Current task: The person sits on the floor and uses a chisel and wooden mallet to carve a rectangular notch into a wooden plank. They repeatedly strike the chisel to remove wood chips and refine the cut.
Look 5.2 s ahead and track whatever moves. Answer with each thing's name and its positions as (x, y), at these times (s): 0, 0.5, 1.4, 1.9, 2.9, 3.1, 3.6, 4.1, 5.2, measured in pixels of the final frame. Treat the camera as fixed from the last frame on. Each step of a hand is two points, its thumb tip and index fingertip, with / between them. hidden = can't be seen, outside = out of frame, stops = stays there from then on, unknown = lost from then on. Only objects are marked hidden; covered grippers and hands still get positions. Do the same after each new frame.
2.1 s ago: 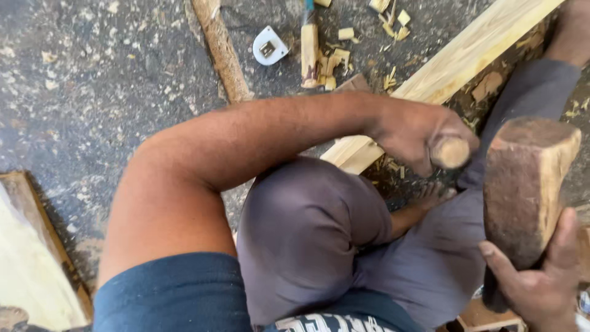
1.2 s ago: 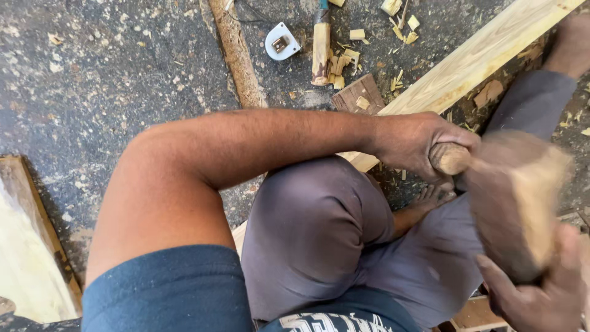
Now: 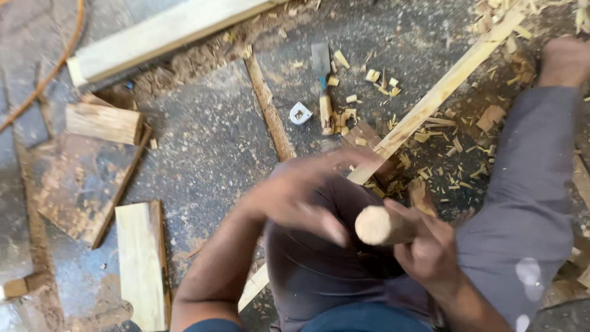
narrow chisel with round wooden handle: (404, 228) (555, 268) (405, 188) (360, 147) hidden hidden hidden hidden hidden
club-shaped wooden mallet: (426, 217) (426, 217) (426, 217) (405, 253) (445, 186) (443, 176) (463, 187) (495, 235) (425, 190)
long pale wooden plank with notches: (373, 161) (351, 155) (393, 161) stops
left hand: (329, 239)/(352, 169) (298, 200)/(305, 190) (343, 170)/(356, 130) (373, 149)/(363, 139) (339, 157)/(338, 142) (342, 147)/(341, 130) (341, 153)/(342, 138) (328, 165)/(330, 150) (340, 152)/(342, 131)
right hand: (387, 225)/(393, 206) (500, 268)/(501, 257) (408, 212)/(411, 211) (383, 238)/(424, 206) (391, 202)/(444, 137) (393, 190)/(425, 126) (411, 218)/(463, 164) (444, 267)/(518, 208) (397, 210)/(422, 161)

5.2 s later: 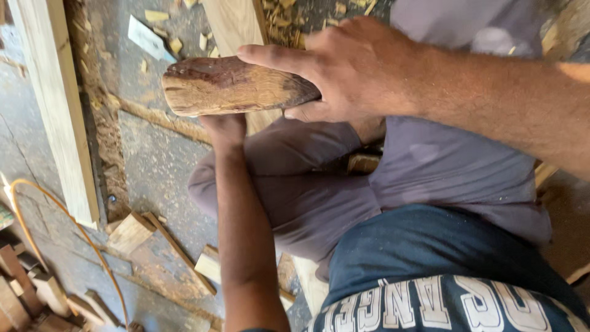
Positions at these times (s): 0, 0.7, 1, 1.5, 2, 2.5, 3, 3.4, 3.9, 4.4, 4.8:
narrow chisel with round wooden handle: hidden hidden hidden (205, 88) (204, 94) (204, 101) (267, 107) (198, 114) (242, 109) (364, 178) (373, 193)
club-shaped wooden mallet: (277, 85) (274, 76) (256, 88) (319, 55) (273, 79) (299, 43) (348, 31) (362, 36) (358, 41) (372, 52) (401, 113)
left hand: (233, 97)/(218, 76) (226, 102)/(202, 78) (233, 86)/(212, 65) (210, 88)/(193, 87) (234, 95)/(220, 81) (178, 96)/(168, 98) (287, 106)/(275, 104) (180, 115)/(162, 120) (266, 110)/(250, 108) (380, 182)/(388, 161) (404, 195)/(393, 173)
right hand: (303, 110)/(257, 48) (284, 141)/(270, 19) (278, 129)/(230, 60) (323, 110)/(319, 9) (282, 121)/(215, 58) (295, 89)/outside (325, 45)/outside (333, 23)/outside (333, 42)/outside (356, 53)/outside (402, 122)/(400, 61)

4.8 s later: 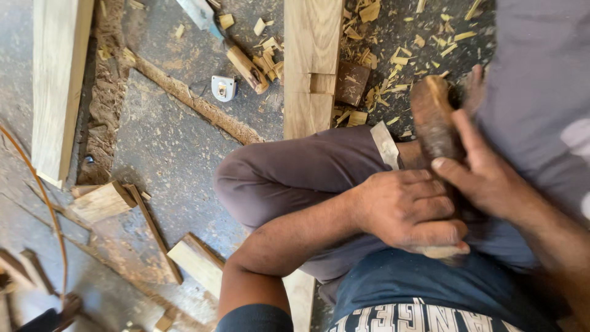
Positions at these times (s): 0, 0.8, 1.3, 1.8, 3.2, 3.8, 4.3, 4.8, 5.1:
narrow chisel with round wooden handle: (429, 240) (441, 125) (462, 96) (468, 95) (437, 36) (273, 69) (292, 63) (294, 56) (288, 66)
club-shaped wooden mallet: (442, 157) (418, 146) (418, 146) (418, 146) (418, 146) (418, 146) (429, 128) (443, 129) (443, 129)
long pale wooden plank with notches: (309, 85) (297, 48) (295, 47) (293, 61) (307, 52) (323, 74) stops
left hand: (461, 249)/(460, 228) (312, 269)/(274, 244) (288, 205)/(271, 202) (260, 207)/(257, 205) (339, 74)/(287, 30) (268, 32)/(261, 29) (305, 32)/(301, 43) (301, 24)/(302, 35) (293, 44)/(292, 50)
right hand: (442, 166)/(459, 108) (421, 152)/(406, 140) (436, 125)/(423, 112) (438, 122)/(424, 114) (411, 73)/(398, 68) (424, 160)/(437, 116) (407, 187)/(451, 132) (427, 174)/(433, 139) (437, 184)/(437, 152)

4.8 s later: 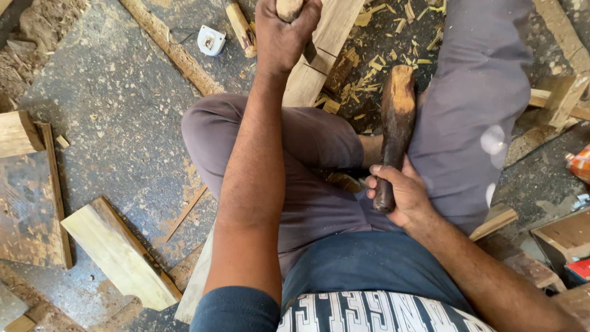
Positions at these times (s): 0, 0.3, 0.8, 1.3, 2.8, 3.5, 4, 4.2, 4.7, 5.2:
narrow chisel with round wooden handle: (298, 30) (289, 37) (287, 43) (285, 49) (293, 41) (372, 53) (378, 46) (368, 52) (376, 46) (378, 50)
club-shaped wooden mallet: (395, 136) (396, 133) (370, 19) (372, 59) (368, 43) (571, 165) (589, 172) (451, 110) (468, 110) outside
left hand: (313, 2)/(310, 13) (299, 19)/(297, 24) (302, 32)/(295, 14) (307, 34)/(298, 29) (305, 25)/(298, 18) (409, 64)/(408, 32) (419, 50)/(407, 12) (428, 54)/(430, 25) (416, 53)/(406, 4) (424, 54)/(411, 25)
right hand: (377, 171)/(384, 147) (385, 178)/(387, 154) (393, 110)/(433, 3) (383, 126)/(396, 78) (387, 112)/(402, 77) (517, 166)/(562, 139) (551, 167)/outside (426, 152)/(452, 113) (438, 147)/(445, 140) (548, 143)/(553, 126)

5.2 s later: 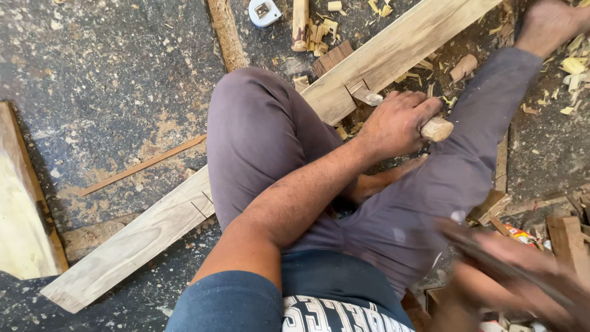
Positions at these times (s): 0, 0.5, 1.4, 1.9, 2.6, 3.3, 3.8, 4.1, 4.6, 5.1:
narrow chisel with round wooden handle: (401, 113) (416, 126) (399, 104) (394, 128) (404, 106) (404, 106) (408, 101) (416, 93) (410, 89) (391, 77)
club-shaped wooden mallet: (535, 286) (496, 201) (490, 204) (439, 192) (463, 212) (463, 212) (471, 207) (507, 206) (579, 259) (554, 198)
left hand: (432, 135)/(436, 110) (444, 158)/(461, 129) (432, 124)/(438, 98) (422, 154)/(428, 132) (439, 130)/(449, 99) (438, 132)/(448, 96) (452, 119)/(457, 91) (457, 113)/(467, 80) (454, 102)/(455, 64) (425, 86)/(422, 67)
right hand: (510, 244)/(515, 234) (451, 218)/(459, 205) (435, 224)/(448, 216) (400, 216)/(406, 213) (438, 229)/(443, 229) (438, 227)/(445, 227) (441, 227)/(447, 228) (446, 225)/(459, 223) (547, 246)/(579, 216) (524, 197)/(521, 179)

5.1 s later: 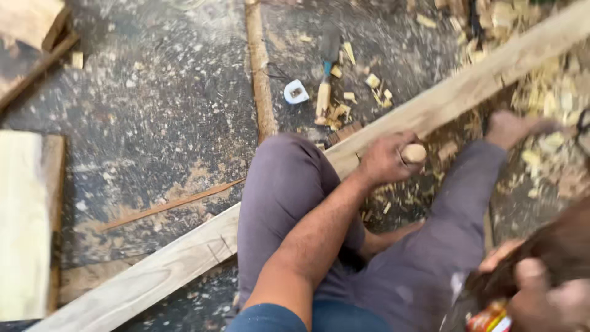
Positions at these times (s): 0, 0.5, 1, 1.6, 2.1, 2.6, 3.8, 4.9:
narrow chisel with round wooden handle: (392, 155) (366, 153) (352, 145) (342, 131) (330, 131) (346, 165) (342, 136) hidden
club-shaped wooden mallet: (535, 263) (410, 239) (376, 236) (459, 185) (417, 159) (381, 246) (409, 260) (416, 203)
left hand: (419, 165)/(417, 150) (385, 158)/(380, 149) (362, 140)/(358, 135) (353, 138)/(355, 126) (352, 135)/(351, 114) (356, 167)/(359, 159) (347, 128)/(348, 123) (354, 158)/(360, 149)
right hand: (511, 261)/(506, 245) (397, 249)/(391, 248) (372, 242)/(361, 239) (432, 234)/(461, 210) (408, 212)/(431, 184) (375, 274)/(394, 250) (393, 273)/(409, 267) (410, 233)/(436, 208)

